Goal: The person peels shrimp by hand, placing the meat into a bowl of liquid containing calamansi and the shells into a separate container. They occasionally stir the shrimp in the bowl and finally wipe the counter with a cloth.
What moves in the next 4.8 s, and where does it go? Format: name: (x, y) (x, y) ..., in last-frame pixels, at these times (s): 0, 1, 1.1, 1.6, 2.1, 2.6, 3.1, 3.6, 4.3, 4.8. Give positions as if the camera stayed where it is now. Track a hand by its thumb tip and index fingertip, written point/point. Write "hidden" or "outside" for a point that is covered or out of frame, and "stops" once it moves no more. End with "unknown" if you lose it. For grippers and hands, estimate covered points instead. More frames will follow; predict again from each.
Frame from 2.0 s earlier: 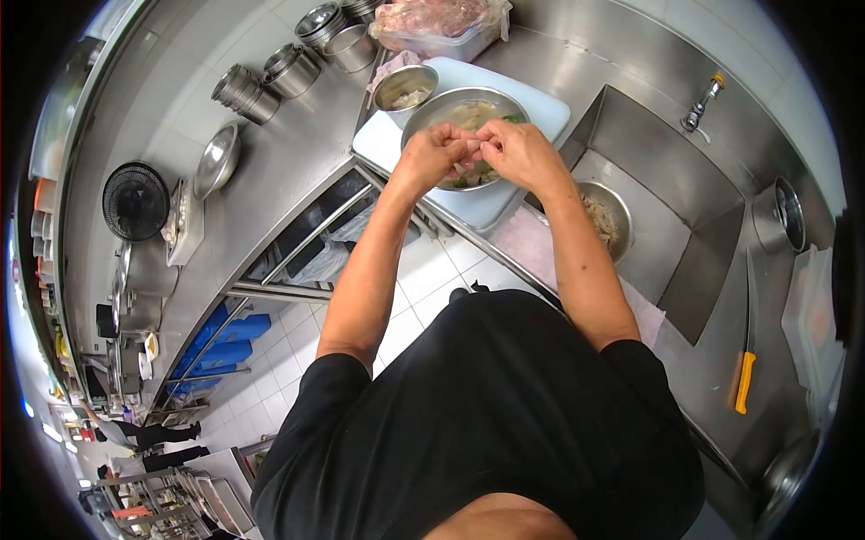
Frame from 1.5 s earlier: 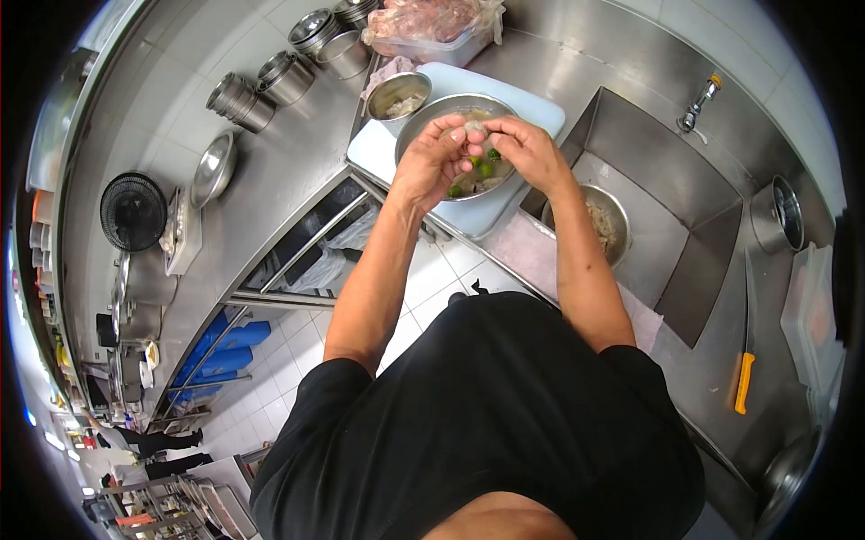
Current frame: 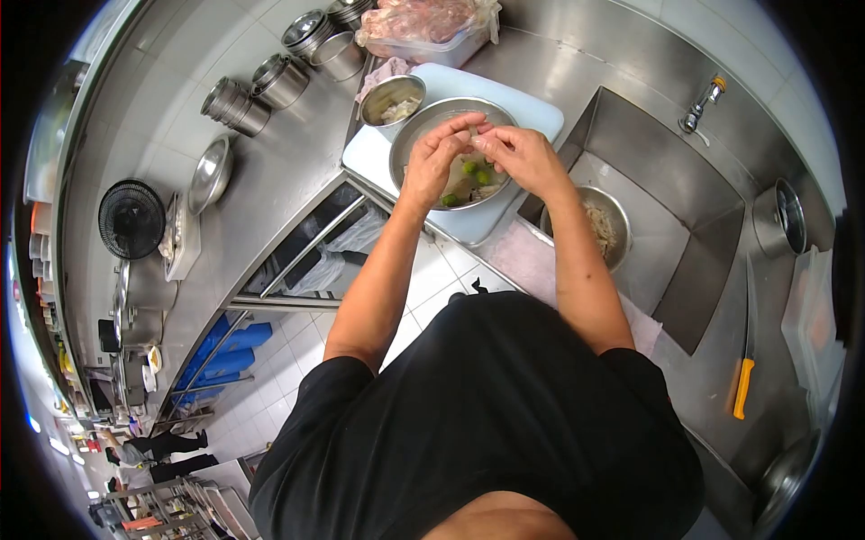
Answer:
raw shrimp: (474, 138) (400, 86) hidden hidden hidden hidden hidden hidden hidden hidden
raw shrimp: hidden hidden hidden hidden (462, 137) (452, 146) (444, 155) (463, 157) (454, 142) (446, 143)
left hand: (463, 135)/(477, 116) (408, 92)/(403, 79) (410, 99)/(407, 89) (458, 136)/(457, 126) (463, 132)/(459, 126) (445, 160)/(439, 154) (443, 156)/(440, 154) (446, 155)/(451, 150) (454, 151)/(452, 141) (437, 126)/(447, 132)
right hand: (480, 143)/(480, 147) (585, 164)/(583, 161) (592, 187)/(589, 184) (519, 142)/(519, 113) (473, 141)/(468, 134) (569, 152)/(568, 143) (454, 155)/(448, 143) (468, 149)/(458, 148) (461, 145)/(461, 137) (454, 149)/(465, 150)

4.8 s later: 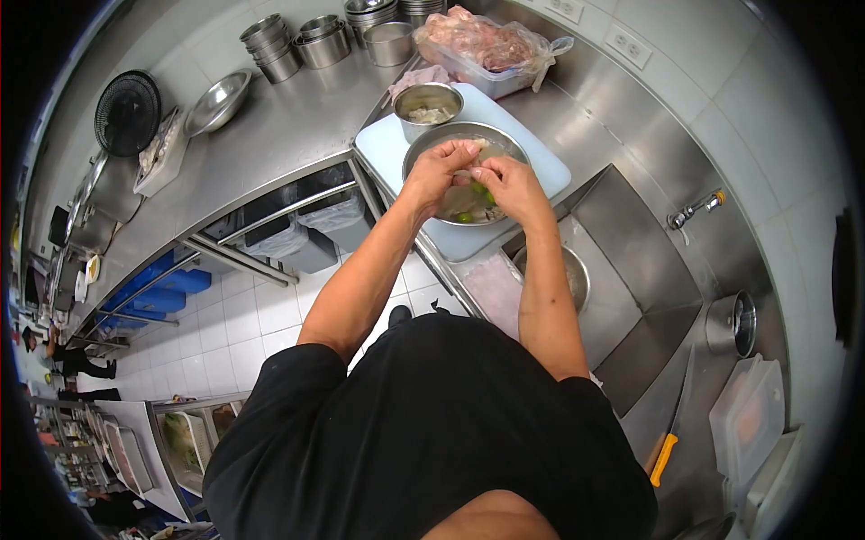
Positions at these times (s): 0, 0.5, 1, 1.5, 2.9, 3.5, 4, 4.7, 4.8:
raw shrimp: (473, 162) (423, 99) hidden hidden hidden hidden hidden hidden hidden
translucent shrimp shell: hidden hidden hidden hidden hidden hidden hidden (574, 211) (570, 240)
left hand: (473, 144)/(477, 153) (431, 104)/(429, 93) (467, 165)/(472, 159) (481, 161)/(471, 142) (470, 169)/(469, 168) (474, 163)/(477, 150) (475, 152)/(479, 159) (441, 121)/(446, 112) (439, 146)/(436, 145)
right hand: (479, 171)/(486, 175) (558, 189)/(557, 179) (538, 203)/(545, 177) (484, 168)/(482, 156) (484, 173)/(482, 162) (488, 168)/(487, 162) (487, 167)/(492, 170) (571, 220)/(573, 218) (572, 238)/(575, 234)

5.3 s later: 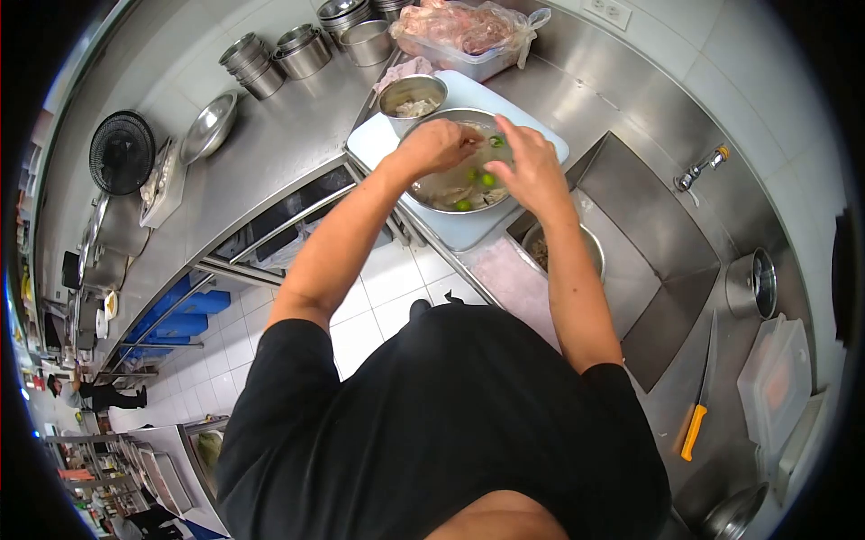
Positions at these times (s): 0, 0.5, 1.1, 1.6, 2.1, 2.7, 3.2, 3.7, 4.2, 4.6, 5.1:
raw shrimp: hidden (474, 150) (490, 154) (468, 161) (448, 167) (474, 151) (468, 144) (457, 131) (435, 89) hidden hidden
left hand: (470, 150)/(470, 139) (472, 140)/(475, 145) (491, 150)/(491, 154) (449, 157)/(450, 153) (447, 160)/(446, 159) (465, 146)/(466, 146) (466, 149)/(470, 134) (460, 137)/(460, 136) (438, 97)/(435, 93) (458, 169)/(456, 163) (463, 133)/(456, 137)
right hand: (493, 161)/(500, 126) (483, 151)/(484, 144) (510, 157)/(514, 156) (571, 192)/(572, 184) (473, 164)/(474, 159) (484, 151)/(472, 144) (472, 141)/(475, 138) (474, 145)/(477, 151) (525, 149)/(528, 153) (574, 193)/(574, 187) (465, 148)/(470, 138)

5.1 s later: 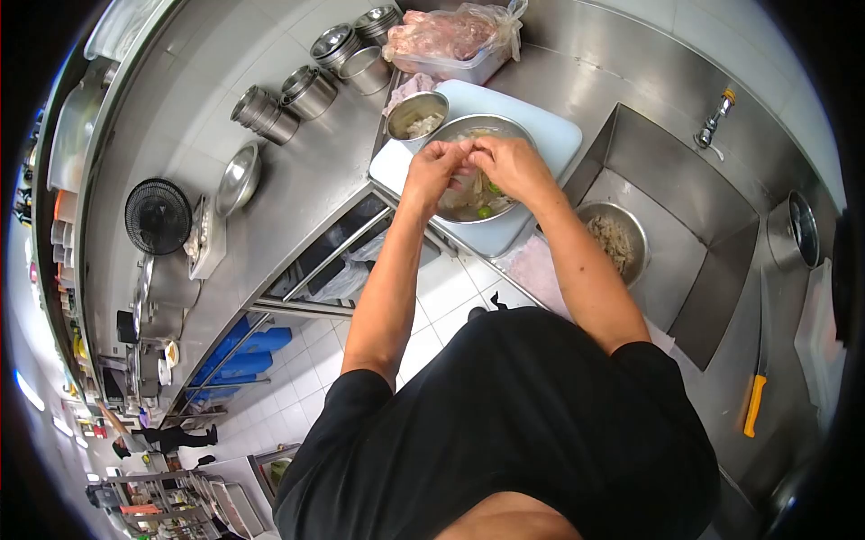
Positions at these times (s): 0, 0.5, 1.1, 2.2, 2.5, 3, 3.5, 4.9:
left hand: (466, 143)/(462, 148) (466, 140)/(467, 149) (469, 176)/(467, 171) (460, 155)/(463, 145) (478, 169)/(479, 153) (470, 145)/(479, 148) (442, 128)/(436, 115) (455, 167)/(457, 154)
right hand: (472, 157)/(475, 146) (489, 158)/(485, 146) (588, 178)/(587, 173) (487, 148)/(476, 143) (486, 157)/(489, 151) (483, 169)/(485, 169) (597, 188)/(599, 186) (559, 159)/(559, 149)

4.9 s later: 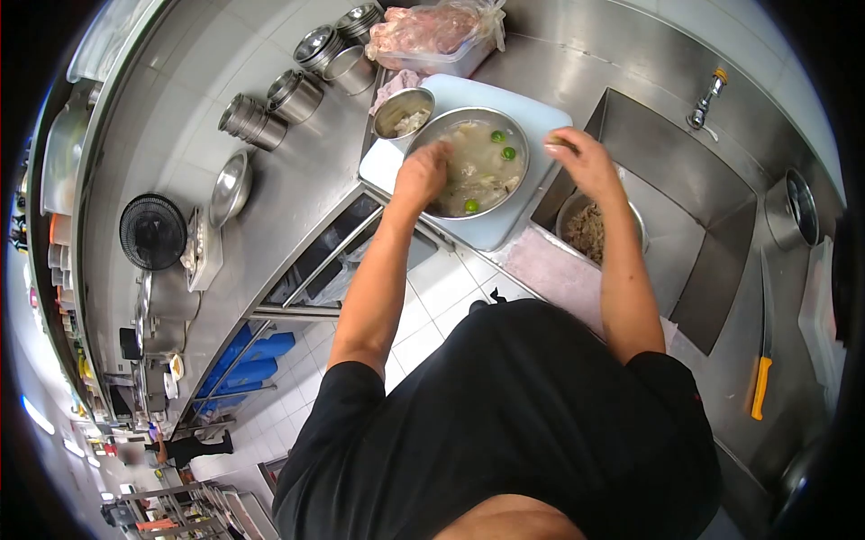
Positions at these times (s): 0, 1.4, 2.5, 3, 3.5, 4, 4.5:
raw shrimp: hidden (463, 144) (406, 111) hidden hidden hidden hidden
raw shrimp: hidden hidden hidden hidden (455, 145) (442, 168) (451, 164)
left hand: (445, 162)/(446, 149) (455, 146)/(457, 133) (411, 116)/(404, 111) (493, 167)/(492, 154) (452, 146)/(449, 141) (439, 166)/(439, 157) (471, 159)/(470, 156)
right hand: (550, 148)/(549, 138) (467, 147)/(467, 142) (535, 142)/(538, 144) (513, 160)/(511, 145) (466, 151)/(464, 142) (559, 154)/(554, 147) (485, 157)/(480, 147)

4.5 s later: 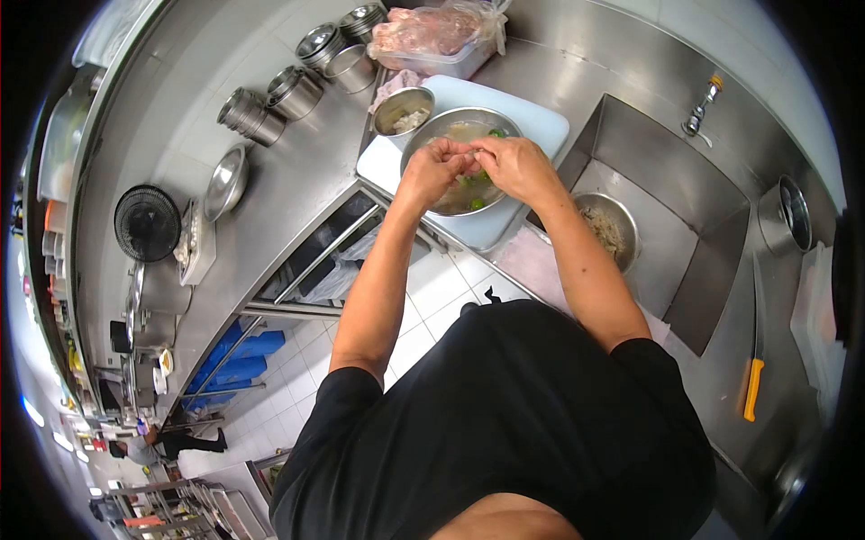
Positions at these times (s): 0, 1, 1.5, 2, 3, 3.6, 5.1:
raw shrimp: (449, 161) (473, 151) (451, 150) hidden hidden hidden hidden
raw shrimp: hidden hidden hidden hidden (456, 136) (453, 136) (477, 140)
left hand: (469, 156)/(468, 154) (471, 158)/(463, 148) (440, 133)/(454, 138) (434, 131)/(429, 135) (455, 137)/(452, 130) (456, 135)/(458, 136) (477, 150)/(474, 139)
right hand: (484, 155)/(479, 145) (475, 156)/(480, 148) (461, 163)/(469, 159) (578, 188)/(578, 175) (462, 144)/(464, 134) (514, 140)/(511, 133) (487, 145)/(491, 140)

